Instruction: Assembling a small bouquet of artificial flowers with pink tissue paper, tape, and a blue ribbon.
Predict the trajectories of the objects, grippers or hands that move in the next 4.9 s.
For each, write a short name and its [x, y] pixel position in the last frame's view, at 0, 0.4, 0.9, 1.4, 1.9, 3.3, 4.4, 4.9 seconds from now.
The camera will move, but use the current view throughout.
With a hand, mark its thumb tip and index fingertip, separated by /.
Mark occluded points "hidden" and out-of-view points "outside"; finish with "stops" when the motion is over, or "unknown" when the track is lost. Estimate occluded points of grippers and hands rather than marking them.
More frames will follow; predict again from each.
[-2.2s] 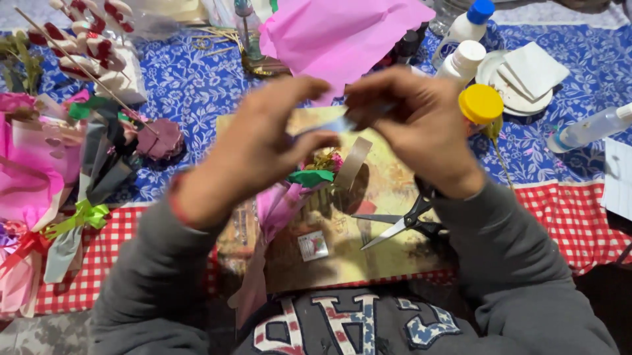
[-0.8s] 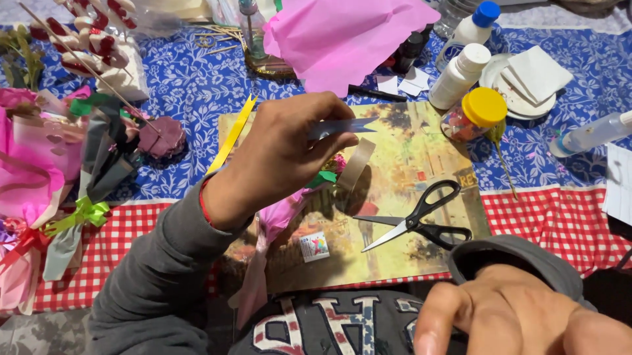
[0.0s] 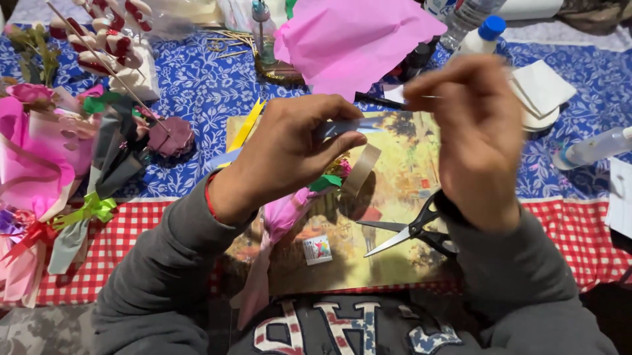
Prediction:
light blue pull-bow ribbon: [336, 128] [332, 114] [354, 121] [354, 114] [301, 165] [308, 182] [302, 166] [369, 141]
left hand: [364, 139]/[357, 119] [352, 122]/[347, 97] [352, 126]/[346, 122] [345, 117]/[336, 113] [346, 121]/[333, 122] [341, 155]/[342, 140] [338, 137]/[341, 131] [351, 138]/[347, 128]
right hand: [444, 96]/[438, 80] [382, 100]/[367, 94] [376, 104]/[362, 99] [363, 120]/[362, 104] [356, 131]/[362, 101] [360, 139]/[370, 118] [346, 151]/[365, 119] [357, 119]/[362, 115]

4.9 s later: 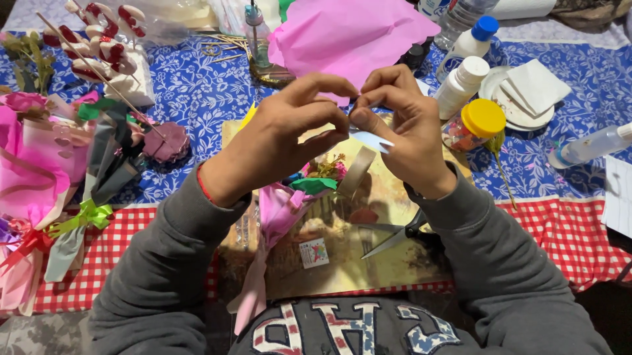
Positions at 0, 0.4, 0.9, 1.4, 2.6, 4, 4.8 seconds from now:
light blue pull-bow ribbon: [363, 139] [319, 124] [327, 124] [349, 184] [342, 176] [337, 155] [336, 166]
left hand: [345, 136]/[340, 126] [346, 127]/[342, 114] [341, 129]/[342, 122] [338, 155]/[348, 152] [341, 145]/[341, 166] [332, 170]/[335, 114] [341, 184]/[351, 154]
right hand: [351, 117]/[356, 113] [350, 110]/[352, 111] [355, 106]/[355, 104] [366, 90]/[369, 94] [388, 64]/[390, 71] [350, 162]/[343, 156] [356, 152]/[357, 155]

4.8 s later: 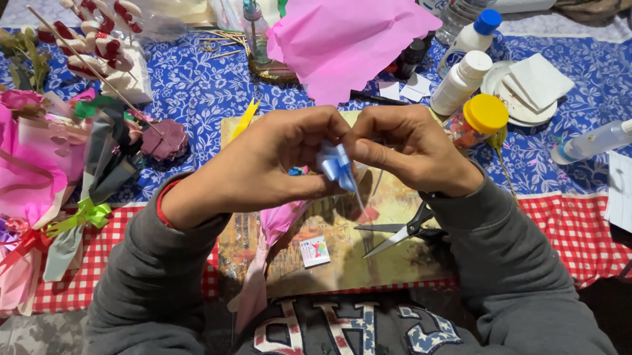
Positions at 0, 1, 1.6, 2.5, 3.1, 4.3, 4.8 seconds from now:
light blue pull-bow ribbon: [336, 165] [330, 141] [327, 132] [340, 111] [340, 119] [363, 94] [339, 131]
left hand: [341, 183]/[351, 153] [327, 153]/[335, 131] [335, 140]/[335, 127] [335, 125]/[340, 106] [338, 126]/[342, 109] [342, 141]/[372, 143] [342, 170]/[346, 153]
right hand: [356, 150]/[357, 154] [349, 162]/[346, 139] [351, 139]/[347, 120] [348, 144]/[344, 131] [364, 131]/[367, 126] [378, 113]/[379, 107] [356, 156]/[355, 141]

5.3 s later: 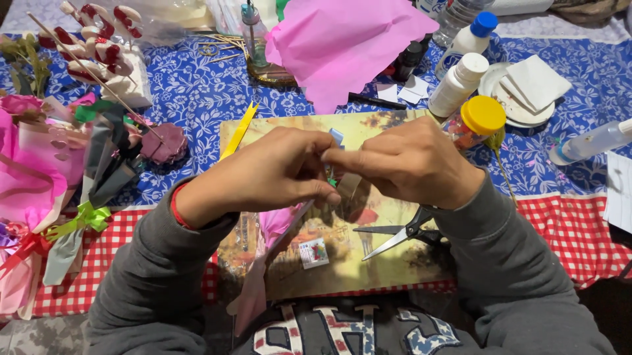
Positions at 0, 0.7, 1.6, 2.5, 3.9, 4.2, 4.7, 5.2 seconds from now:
light blue pull-bow ribbon: [335, 141] [347, 122] [332, 156] [337, 161] [330, 145] [352, 126] [345, 126] [354, 146]
left hand: [333, 192]/[334, 172] [349, 152]/[334, 152] [339, 127]/[341, 142] [337, 156]/[337, 151] [294, 151]/[281, 159] [264, 148]/[252, 146] [255, 131]/[247, 131] [340, 173]/[326, 133]
right hand: [360, 169]/[333, 154] [373, 105]/[370, 112] [358, 132]/[352, 126] [353, 152]/[347, 136] [379, 134]/[378, 121] [405, 114]/[410, 105] [400, 123]/[402, 117] [387, 123]/[393, 129]

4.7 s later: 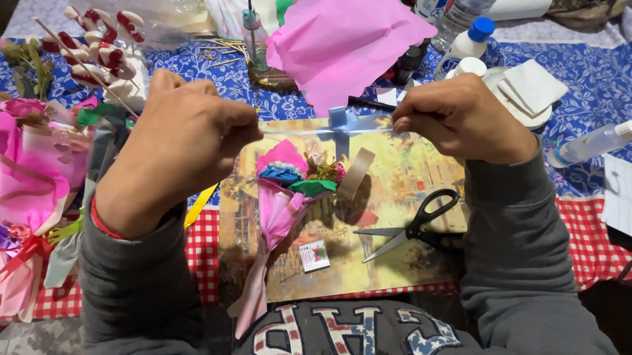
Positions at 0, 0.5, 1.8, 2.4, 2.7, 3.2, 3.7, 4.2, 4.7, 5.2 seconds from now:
light blue pull-bow ribbon: [343, 127] [352, 148] [357, 123] [345, 132] [345, 113] [339, 169] [335, 175] [345, 172] [347, 160] [334, 155]
left hand: [253, 133]/[245, 133] [339, 175]/[324, 135] [339, 126]/[335, 129] [330, 117]/[317, 150] [334, 111]/[339, 134] [344, 146]/[348, 156] [337, 155]/[358, 155] [350, 159]/[340, 162] [332, 155]/[349, 157] [309, 111]/[318, 99]
right hand: [398, 124]/[399, 118] [385, 124]/[390, 130] [385, 125]/[384, 119] [356, 155]/[360, 146] [352, 163]/[354, 150] [354, 156]/[351, 135] [356, 154]/[352, 135] [365, 158]/[358, 145] [361, 153]/[359, 137] [358, 158]/[359, 145]

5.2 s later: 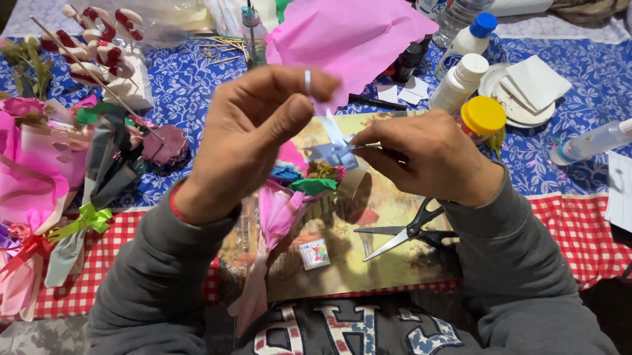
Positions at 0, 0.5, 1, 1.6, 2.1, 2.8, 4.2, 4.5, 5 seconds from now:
light blue pull-bow ribbon: [335, 152] [351, 148] [369, 145] [370, 143] [367, 156] [356, 236] [338, 271] [343, 265] [310, 245]
left hand: [310, 108]/[319, 95] [343, 152]/[325, 121] [328, 178]/[317, 178] [315, 193]/[321, 185] [329, 179]/[331, 166] [343, 239]/[347, 224] [303, 270]/[326, 266] [315, 291]/[335, 268] [291, 244]/[297, 236]
right hand: [358, 155]/[360, 143] [361, 160]/[361, 148] [405, 107]/[419, 106] [417, 92]/[437, 99] [447, 111]/[439, 123] [418, 188]/[409, 191] [362, 270]/[359, 268] [349, 272]/[348, 261] [318, 246]/[318, 239]

